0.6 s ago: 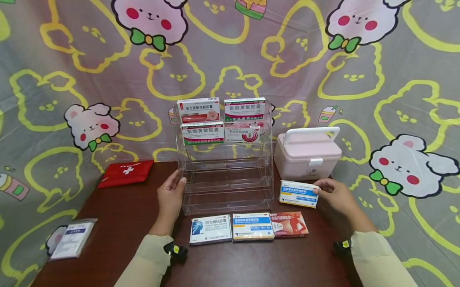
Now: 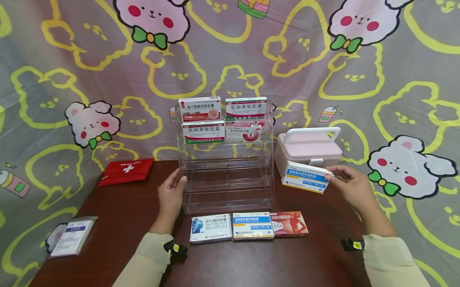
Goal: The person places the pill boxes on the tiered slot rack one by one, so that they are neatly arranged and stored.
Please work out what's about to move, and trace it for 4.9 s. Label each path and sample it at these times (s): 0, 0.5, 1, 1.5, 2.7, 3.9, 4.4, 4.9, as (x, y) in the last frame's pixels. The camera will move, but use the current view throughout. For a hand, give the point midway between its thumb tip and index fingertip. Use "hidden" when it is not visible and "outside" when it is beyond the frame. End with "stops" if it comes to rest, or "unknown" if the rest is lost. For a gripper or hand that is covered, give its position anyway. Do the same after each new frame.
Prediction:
blue, white and yellow pill box: (306, 178) (265, 157) (225, 149) (212, 154) (203, 156) stops
right hand: (325, 172) (286, 151) (240, 144) (226, 146) (218, 148) (300, 212) (296, 221) (303, 221)

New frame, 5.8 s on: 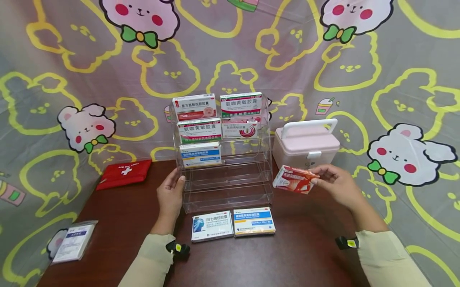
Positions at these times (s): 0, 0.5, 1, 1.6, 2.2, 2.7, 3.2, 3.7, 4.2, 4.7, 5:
red pill box: (295, 179) (258, 146) (243, 142) (240, 149) stops
right hand: (311, 176) (275, 141) (254, 135) (251, 143) (251, 145) (258, 159) (269, 211) (268, 219) (267, 220) (271, 221) (271, 217)

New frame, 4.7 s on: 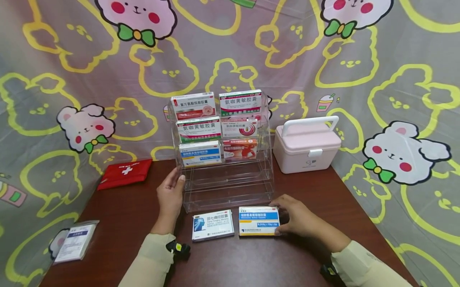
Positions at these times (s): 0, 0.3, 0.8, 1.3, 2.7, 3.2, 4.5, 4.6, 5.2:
blue, white and yellow pill box: (259, 221) (259, 221) (261, 219) (253, 202) (223, 166) (211, 171) (203, 173) stops
right hand: (272, 220) (272, 217) (274, 211) (269, 197) (237, 162) (222, 166) (218, 168) (220, 170) (233, 210)

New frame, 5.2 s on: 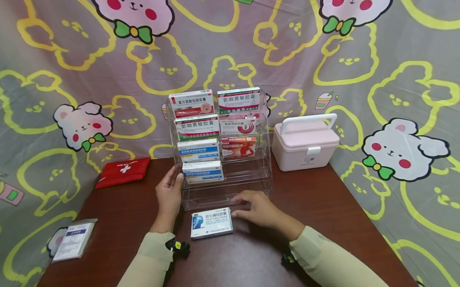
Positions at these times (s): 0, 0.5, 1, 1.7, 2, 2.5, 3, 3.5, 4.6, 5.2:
white pill box with blue head picture: (211, 222) (211, 222) (212, 223) (213, 223) (221, 224) (231, 219) (235, 218) (241, 208) (246, 161) (243, 167)
right hand: (231, 208) (232, 218) (228, 221) (226, 222) (233, 222) (244, 216) (249, 210) (255, 198) (261, 155) (258, 157)

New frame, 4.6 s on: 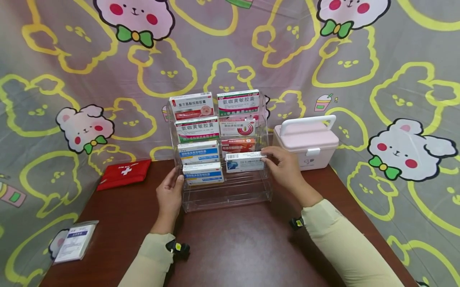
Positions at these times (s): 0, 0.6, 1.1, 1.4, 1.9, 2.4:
right hand: (261, 156) (257, 159) (257, 160) (257, 161) (257, 162) (262, 165)

